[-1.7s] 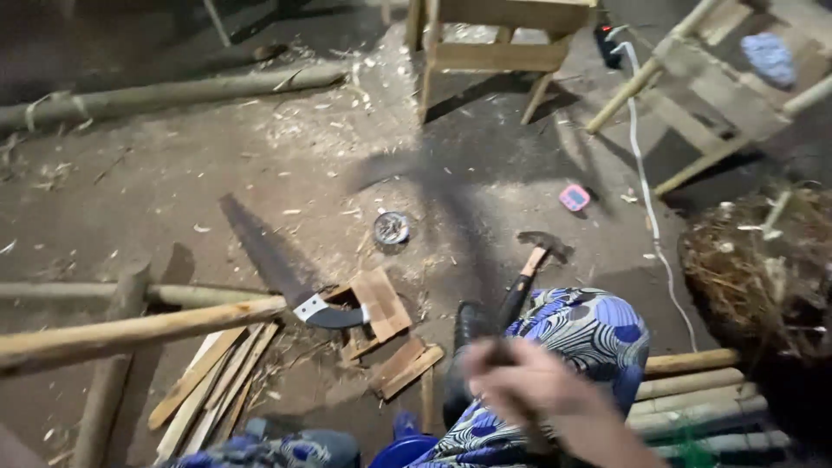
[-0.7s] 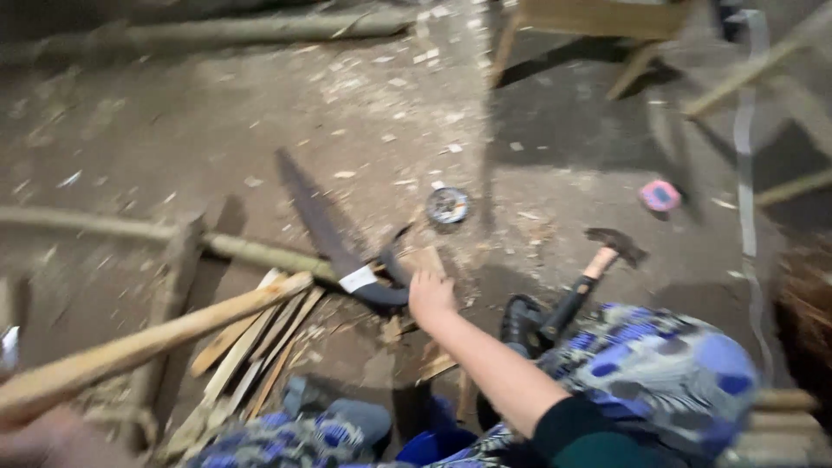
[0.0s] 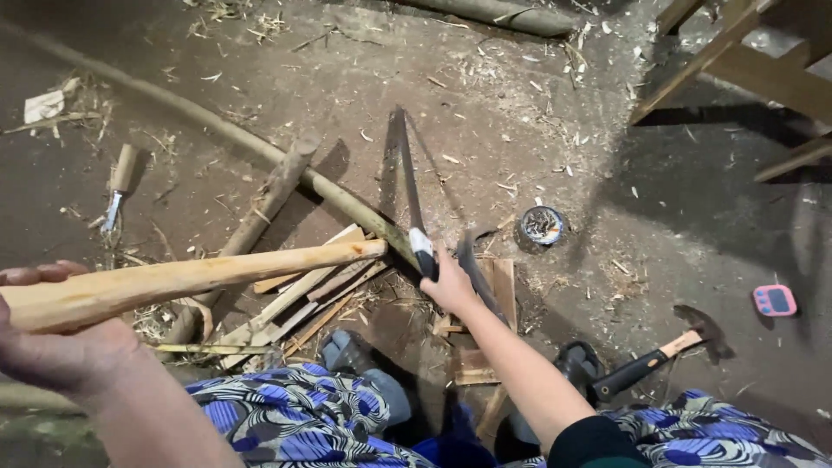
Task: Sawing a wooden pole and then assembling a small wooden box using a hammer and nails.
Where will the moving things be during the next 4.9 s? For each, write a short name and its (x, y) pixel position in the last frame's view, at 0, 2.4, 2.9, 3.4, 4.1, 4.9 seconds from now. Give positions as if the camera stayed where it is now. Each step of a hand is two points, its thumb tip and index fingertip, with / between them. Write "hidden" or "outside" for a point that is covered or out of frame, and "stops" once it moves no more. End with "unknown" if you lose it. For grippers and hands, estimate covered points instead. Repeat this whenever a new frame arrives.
peeled pale wooden pole: (162, 282) hidden hidden (232, 275) (98, 314) (98, 322)
long-handled curved billhook: (491, 306) (401, 321) (442, 297) (453, 281) (346, 318) (395, 294)
hand saw with black grip: (413, 208) (496, 208) stops
right hand: (432, 283)/(444, 239) (368, 334)/(365, 330) (409, 319)/(409, 310) (432, 287)/(435, 266) (346, 339)/(347, 330) (400, 302)/(399, 302)

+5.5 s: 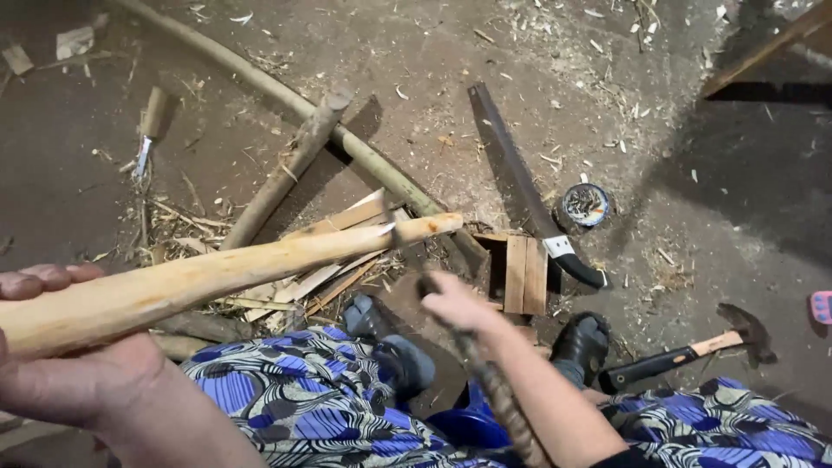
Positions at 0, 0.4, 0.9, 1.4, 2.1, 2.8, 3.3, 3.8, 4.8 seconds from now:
peeled pale wooden pole: (195, 279) (156, 296) (111, 315) (110, 319) (108, 317) (204, 258) (250, 265) (262, 258) (292, 224)
long-handled curved billhook: (435, 296) (426, 295) (409, 291) (402, 290) (423, 296) (621, 249) (631, 275) (641, 299) (638, 287)
hand saw with black grip: (530, 195) (530, 195) (530, 195) (530, 195) (530, 195) (530, 195) (530, 195) (530, 195) (561, 189)
left hand: outside/(12, 303) outside outside outside outside outside/(16, 314) (137, 345)/(161, 329) (151, 354)/(188, 340) (479, 302)/(500, 273)
right hand: (425, 305)/(422, 298) (407, 302)/(419, 250) (390, 289)/(380, 231) (378, 291)/(373, 233) (387, 283)/(399, 235) (608, 251)/(611, 280) unknown

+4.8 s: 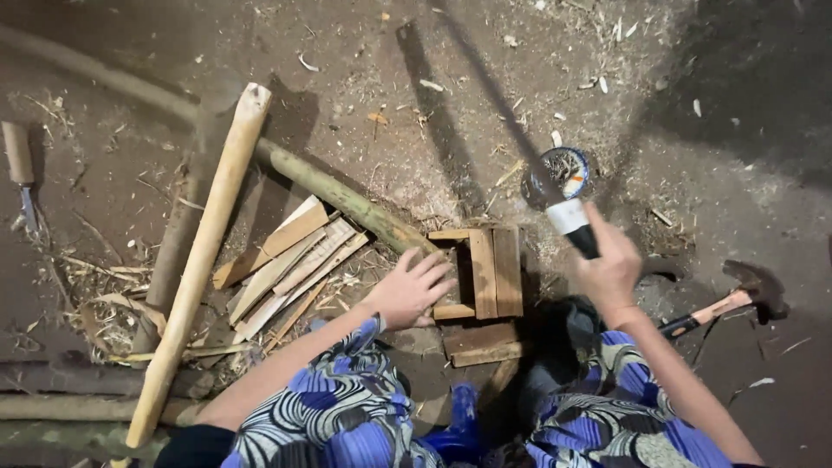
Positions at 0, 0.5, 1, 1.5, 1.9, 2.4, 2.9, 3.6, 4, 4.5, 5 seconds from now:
hand saw with black grip: (526, 149) (671, 117) (624, 155) stops
small slatted wooden box: (478, 273) (478, 273) (478, 273) (502, 264) (513, 262) (520, 257) (507, 251) stops
short reddish-brown plank: (478, 337) (478, 337) (478, 337) (478, 337) (478, 337) (478, 337) (478, 337) (472, 278) (486, 249) stops
left hand: (430, 313)/(450, 276) (450, 297)/(448, 277) (421, 298)/(430, 274) (414, 352)/(415, 326) (396, 353)/(393, 331) (352, 325)/(343, 311) (305, 309)/(287, 284) (326, 301)/(318, 277) (481, 260)/(465, 254) (481, 262)/(472, 258) (480, 264)/(474, 259)
right hand: (578, 243)/(590, 203) (657, 232)/(694, 193) (521, 264)/(557, 231) (514, 267)/(563, 220) (484, 287)/(510, 240) (506, 293)/(532, 248) (514, 340)/(510, 325) (494, 316)/(498, 315) (499, 284)/(501, 284) (535, 279)/(536, 274) (539, 275)/(544, 277)

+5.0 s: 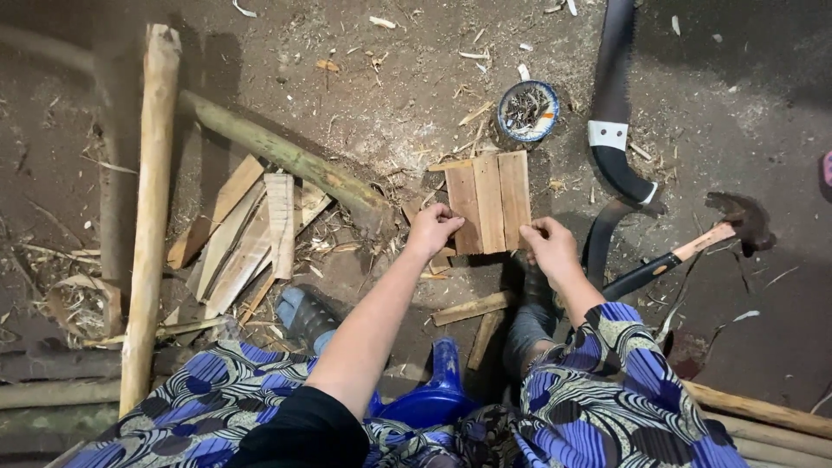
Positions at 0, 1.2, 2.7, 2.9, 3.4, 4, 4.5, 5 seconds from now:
short reddish-brown plank: (464, 209) (463, 207) (445, 204) (445, 204) (441, 204) (444, 203) (448, 199) (452, 204)
short narrow tan slat: (473, 308) (476, 310) (468, 208) (467, 207) (463, 209) (466, 210) (470, 208) (474, 211)
left hand: (461, 222)/(454, 218) (463, 219)/(453, 212) (434, 216)/(432, 209) (433, 215)/(432, 207) (437, 224)/(433, 214) (444, 211)/(434, 211) (456, 214)/(445, 213) (466, 220)/(450, 214)
right hand: (523, 229)/(529, 230) (505, 285)/(501, 279) (469, 253)/(472, 223) (469, 265)/(466, 221) (466, 263)/(463, 221) (511, 230)/(525, 204) (515, 241)/(514, 235) (524, 238)/(524, 231)

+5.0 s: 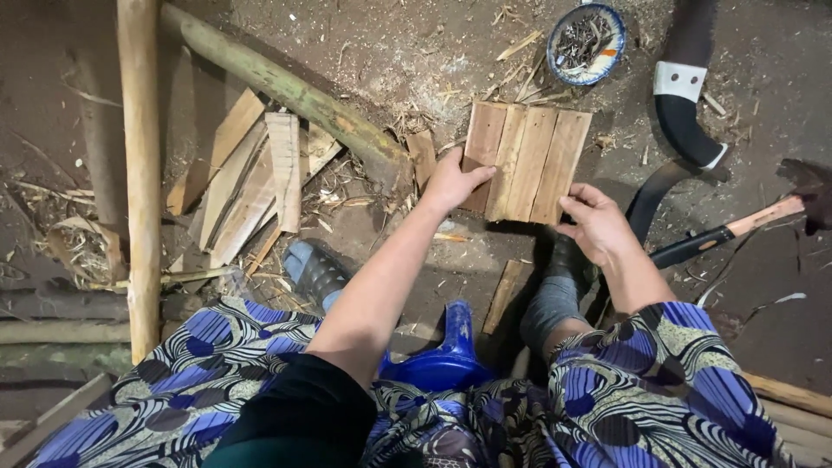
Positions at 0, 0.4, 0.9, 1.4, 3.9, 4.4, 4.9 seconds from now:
small slatted wooden box: (524, 162) (527, 161) (522, 164) (523, 160) (598, 112) stops
short reddish-brown plank: (481, 153) (486, 144) (492, 142) (502, 128) (537, 117) stops
short narrow tan slat: (504, 162) (507, 158) (509, 159) (510, 152) (598, 104) stops
left hand: (496, 174)/(477, 165) (496, 183)/(470, 154) (447, 98)/(434, 96) (482, 167)/(453, 162) outside (827, 395)/outside (463, 173)/(441, 141)
right hand: (560, 199)/(561, 190) (557, 203)/(558, 194) (561, 212)/(583, 191) (577, 169)/(588, 146) outside outside (593, 111)/(588, 94)

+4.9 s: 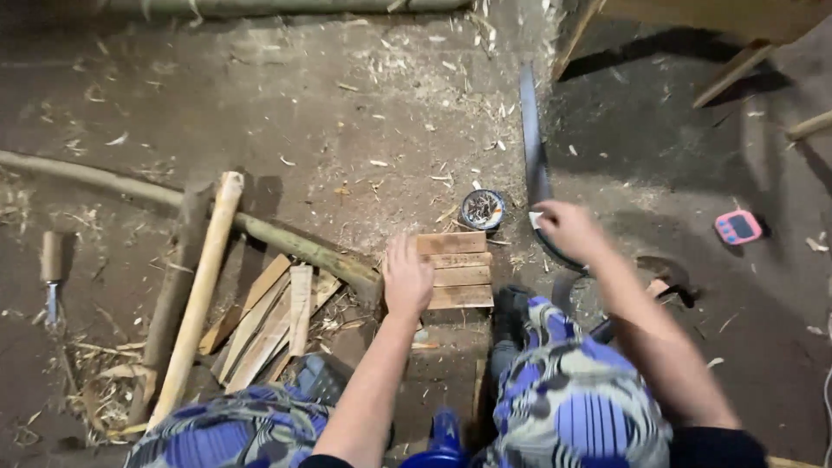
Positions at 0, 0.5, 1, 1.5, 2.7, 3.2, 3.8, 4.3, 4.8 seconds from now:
left hand: (435, 264)/(418, 236) (467, 288)/(447, 241) (509, 274)/(497, 221) (518, 270)/(508, 215) (513, 270)/(502, 216) (510, 272)/(504, 222) (511, 275)/(504, 221) (509, 270)/(501, 216) (510, 267)/(500, 215)
right hand: (541, 220)/(537, 206) (492, 211)/(495, 205) (553, 199)/(561, 190) (572, 193)/(580, 186) (540, 200)/(546, 188) (554, 204)/(562, 199) (564, 200)/(556, 186) (573, 193)/(561, 180) (555, 200)/(558, 189)

